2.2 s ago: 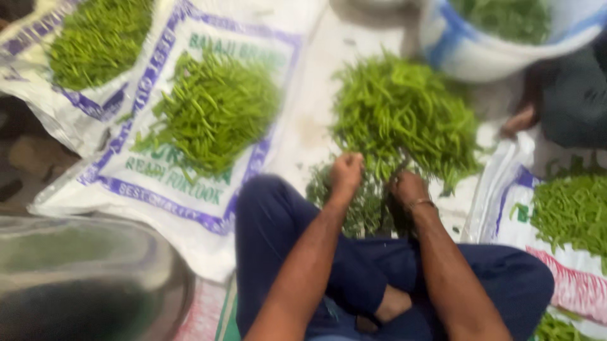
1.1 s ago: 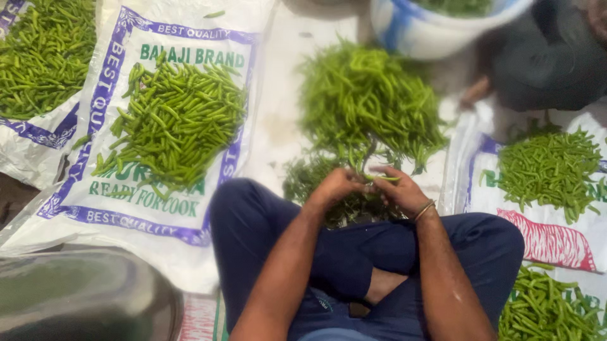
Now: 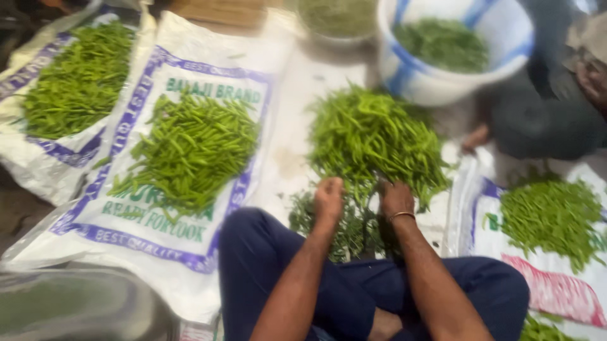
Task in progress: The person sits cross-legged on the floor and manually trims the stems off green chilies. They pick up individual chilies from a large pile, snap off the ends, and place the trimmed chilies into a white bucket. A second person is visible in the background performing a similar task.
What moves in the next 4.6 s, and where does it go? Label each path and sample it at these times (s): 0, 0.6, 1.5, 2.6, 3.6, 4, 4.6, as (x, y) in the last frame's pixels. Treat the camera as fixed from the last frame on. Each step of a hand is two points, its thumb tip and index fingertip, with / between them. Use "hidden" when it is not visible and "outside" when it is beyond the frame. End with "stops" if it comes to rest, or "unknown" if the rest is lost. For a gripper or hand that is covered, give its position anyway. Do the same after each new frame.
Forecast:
green chili: hidden hidden hidden (417, 200) (384, 213) hidden hidden
green chili: hidden hidden hidden hidden hidden (399, 216) (382, 216)
left hand: (338, 182)/(338, 182) (385, 211)/(385, 207) (353, 204)/(348, 201) (364, 199)/(361, 197) (376, 205)/(376, 205) (371, 202)/(368, 199) (382, 222)/(381, 212)
right hand: (384, 190)/(385, 189) (403, 207)/(399, 204) (393, 191)/(397, 191) (415, 200)/(418, 195) (395, 221)/(395, 216) (401, 215)/(403, 211) (393, 221)/(393, 213)

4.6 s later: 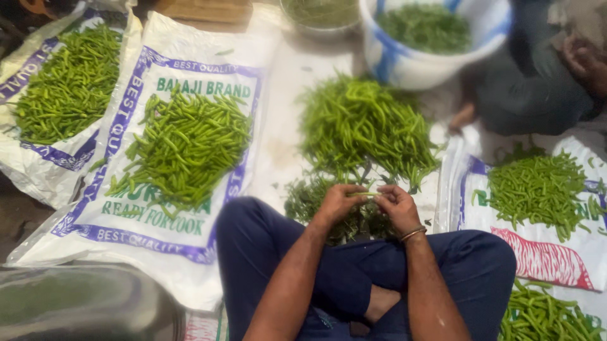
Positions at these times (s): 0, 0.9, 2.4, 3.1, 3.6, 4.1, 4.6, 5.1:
green chili: hidden hidden hidden (378, 196) (366, 199) (360, 198) hidden hidden
left hand: (366, 200)/(365, 190) (325, 172)/(324, 170) (354, 199)/(353, 202) (356, 189)/(355, 191) (367, 210)/(367, 201) (366, 204)/(367, 196) (308, 159)/(297, 157) (335, 175)/(334, 174)
right hand: (376, 199)/(376, 191) (375, 189)/(372, 185) (383, 203)/(385, 199) (384, 198)/(386, 194) (379, 201)/(379, 196) (377, 199)/(378, 196) (439, 184)/(434, 185) (368, 186)/(374, 184)

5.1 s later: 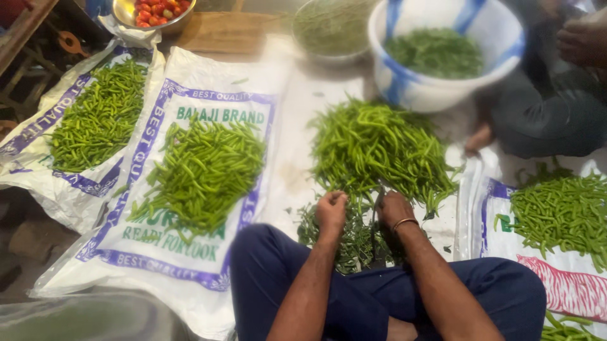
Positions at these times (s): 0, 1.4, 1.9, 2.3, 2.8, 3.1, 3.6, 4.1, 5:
green chili: hidden hidden (411, 211) (401, 221) (387, 216) (387, 221) (376, 225) hidden hidden
left hand: (344, 196)/(343, 195) (348, 224)/(347, 226) (345, 217)/(338, 218) (353, 216)/(349, 217) (362, 210)/(363, 209) (362, 225)/(360, 221) (367, 219)/(367, 218) (323, 191)/(326, 192) (366, 235)/(364, 222)
right hand: (377, 206)/(384, 204) (384, 202)/(386, 201) (419, 217)/(424, 217) (414, 224)/(418, 224) (398, 219)/(402, 220) (399, 222)/(401, 224) (386, 225)/(386, 222) (392, 232)/(391, 226) (388, 235)/(387, 212)

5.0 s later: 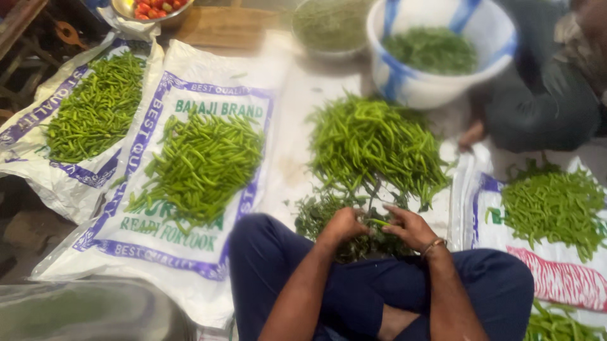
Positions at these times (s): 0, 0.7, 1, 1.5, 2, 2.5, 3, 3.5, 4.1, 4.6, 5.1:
green chili: hidden hidden hidden (399, 221) (384, 214) (371, 221) (372, 223) hidden hidden hidden hidden
green chili: hidden hidden hidden hidden hidden hidden hidden hidden (378, 210) (398, 212) (375, 213)
left hand: (364, 229)/(363, 216) (331, 183)/(331, 184) (328, 189)/(333, 192) (358, 206)/(359, 206) (364, 208)/(364, 206) (378, 228)/(380, 217) (365, 218)/(365, 218) (356, 197)/(346, 197) (360, 209)/(360, 217) (366, 209)/(364, 207) (380, 221)/(377, 213)
right hand: (386, 228)/(385, 206) (430, 203)/(425, 199) (420, 220)/(420, 219) (403, 227)/(403, 223) (389, 218)/(391, 215) (383, 221)/(383, 220) (380, 222)/(380, 219) (401, 208)/(399, 206) (382, 220)/(378, 211) (389, 209)/(388, 209) (391, 212)/(387, 210)

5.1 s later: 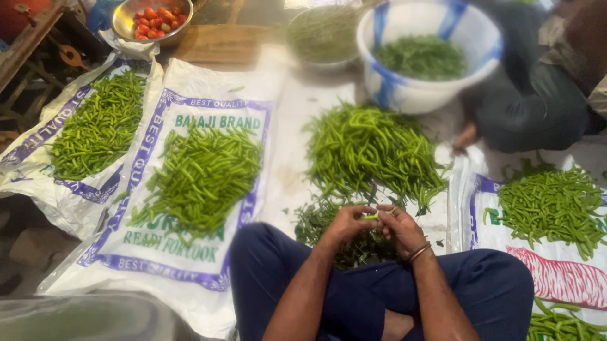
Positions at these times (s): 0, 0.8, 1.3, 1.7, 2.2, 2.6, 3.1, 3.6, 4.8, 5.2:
green chili: hidden hidden hidden (375, 196) (386, 220) (385, 220) (364, 218) hidden hidden hidden
green chili: hidden hidden hidden hidden hidden hidden hidden hidden (389, 222) (378, 229)
left hand: (374, 224)/(372, 216) (369, 211)/(368, 216) (328, 188)/(329, 189) (359, 190)/(362, 189) (360, 216)/(363, 215) (361, 228)/(357, 228) (364, 219)/(364, 214) (274, 187)/(270, 190) (360, 215)/(360, 213) (369, 238)/(367, 225)
right hand: (385, 215)/(382, 214) (395, 214)/(393, 211) (403, 221)/(395, 208) (393, 214)/(391, 203) (386, 216)/(383, 215) (386, 213)/(387, 218) (377, 218)/(375, 216) (442, 196)/(437, 196) (398, 226)/(400, 226) (394, 232)/(393, 235)

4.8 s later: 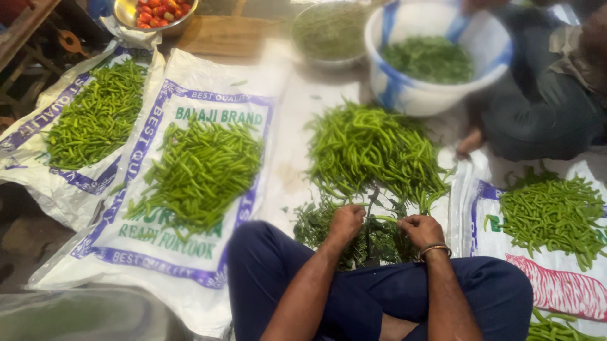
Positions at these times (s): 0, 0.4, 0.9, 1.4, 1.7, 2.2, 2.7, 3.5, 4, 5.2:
left hand: (363, 212)/(363, 210) (371, 235)/(370, 222) (356, 212)/(356, 216) (336, 181)/(337, 182) (337, 190)/(341, 194) (352, 204)/(350, 202) (355, 222)/(348, 223) (312, 179)/(311, 181) (337, 203)/(337, 201) (322, 198)/(320, 198)
right hand: (400, 224)/(402, 224) (396, 230)/(395, 233) (389, 213)/(391, 213) (390, 178)/(395, 171) (407, 186)/(410, 182) (388, 217)/(390, 212) (393, 219)/(393, 213) (440, 198)/(436, 200) (384, 223)/(385, 217) (383, 221)/(381, 215)

